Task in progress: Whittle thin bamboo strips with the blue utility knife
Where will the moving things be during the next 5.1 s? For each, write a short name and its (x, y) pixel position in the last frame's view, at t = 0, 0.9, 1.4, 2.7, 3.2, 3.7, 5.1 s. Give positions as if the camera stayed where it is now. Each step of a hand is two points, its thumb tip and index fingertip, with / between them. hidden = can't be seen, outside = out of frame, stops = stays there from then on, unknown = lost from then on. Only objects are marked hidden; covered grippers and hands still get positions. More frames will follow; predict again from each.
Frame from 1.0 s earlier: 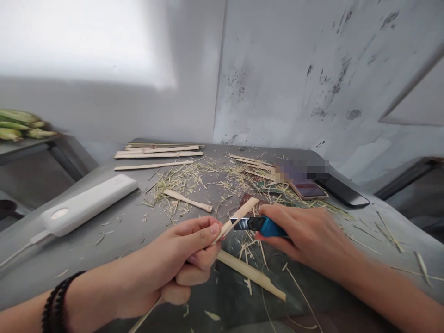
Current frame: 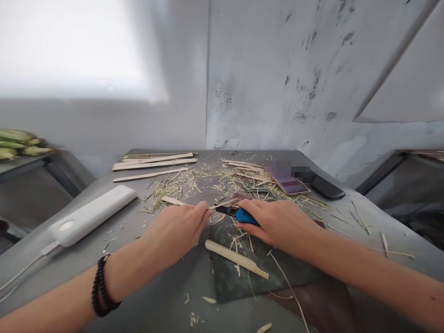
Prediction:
blue utility knife: (245, 216) (251, 222) (253, 221) (300, 172) (282, 200) (272, 227) (269, 229)
thin flat bamboo strip: (207, 209) (215, 215) (216, 216) hidden (203, 213) (212, 230) (212, 231)
left hand: (207, 212)/(199, 225) (218, 218)/(202, 228) (217, 219)/(203, 229) unknown
right hand: (240, 224)/(245, 213) (243, 229)/(255, 217) (244, 230)/(256, 217) (286, 186)/(311, 185) (271, 207)/(272, 189) (267, 237)/(257, 213) (265, 239)/(253, 212)

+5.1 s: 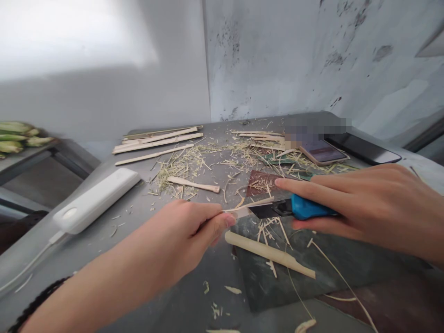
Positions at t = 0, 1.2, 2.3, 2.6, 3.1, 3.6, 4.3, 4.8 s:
blue utility knife: (304, 207) (306, 210) (304, 209) (303, 209) (304, 208) (300, 204) (294, 199) (296, 191)
thin flat bamboo strip: (226, 213) (229, 218) (229, 216) (229, 216) (229, 216) (227, 210) (223, 203) (219, 200)
left hand: (229, 218)/(206, 250) (231, 228)/(209, 255) (232, 227)/(209, 253) stops

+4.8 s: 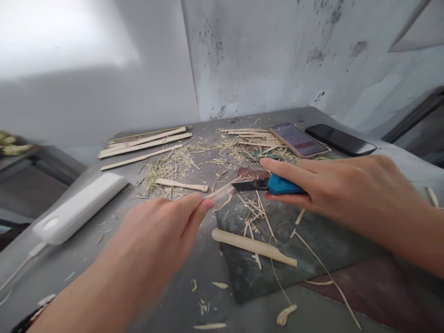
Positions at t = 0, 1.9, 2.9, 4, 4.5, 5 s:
blue utility knife: (280, 186) (273, 204) (268, 200) (265, 205) stops
thin flat bamboo strip: (205, 200) (214, 205) (213, 201) (213, 208) stops
left hand: (211, 211)/(190, 237) (215, 208)/(204, 231) (214, 205)/(204, 231) (211, 211)/(201, 239) (214, 215)/(201, 242) (214, 212)/(202, 237)
right hand: (283, 183)/(279, 151) (268, 218)/(254, 184) (264, 208)/(257, 177) (259, 218)/(249, 184) (259, 221)/(248, 187) (259, 217)/(250, 185)

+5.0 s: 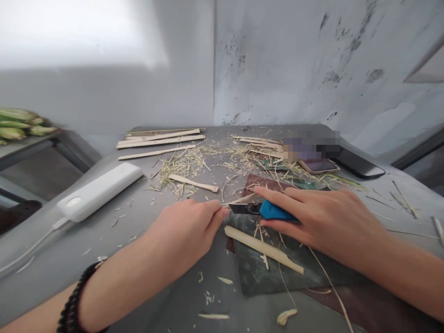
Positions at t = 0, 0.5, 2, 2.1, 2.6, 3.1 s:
blue utility knife: (273, 211) (249, 181) (265, 168) (266, 167) (259, 172) (263, 162)
thin flat bamboo strip: (223, 206) (217, 179) (254, 239) (256, 241) (251, 239) (241, 229)
left hand: (223, 210)/(209, 232) (225, 196)/(218, 189) (257, 189)/(256, 215) (254, 189)/(253, 218) (245, 194)/(246, 220) (247, 181)/(247, 208)
right hand: (267, 220)/(260, 190) (245, 192)/(257, 181) (253, 163)/(255, 158) (252, 163)/(256, 159) (249, 172)/(256, 165) (256, 161)/(261, 157)

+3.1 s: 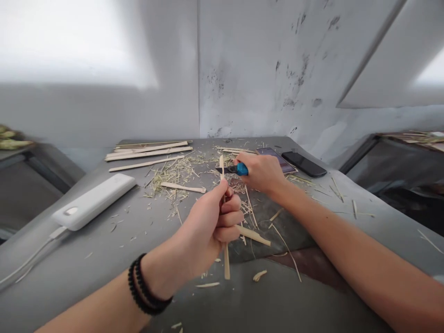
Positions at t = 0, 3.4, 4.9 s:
blue utility knife: (241, 169) (262, 202) (263, 202)
thin flat bamboo strip: (225, 216) (217, 214) (219, 207)
left hand: (227, 182)/(228, 200) (221, 215)/(207, 237) (224, 207)/(216, 217)
right hand: (236, 168)/(240, 165) (251, 208)/(258, 199) (255, 207)/(260, 203)

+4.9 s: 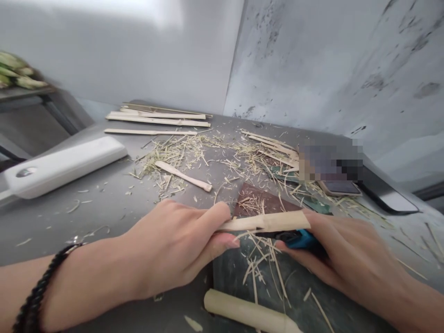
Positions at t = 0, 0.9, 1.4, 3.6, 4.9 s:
blue utility knife: (300, 240) (308, 259) (313, 275) hidden hidden
thin flat bamboo strip: (222, 227) (229, 266) (239, 280) (216, 245) hidden
left hand: (231, 233)/(214, 241) (221, 254)/(240, 261) (233, 262)/(215, 279) (223, 266)/(237, 252) unknown
right hand: (284, 242)/(293, 238) (286, 238)/(296, 240) (288, 244)/(331, 269) unknown

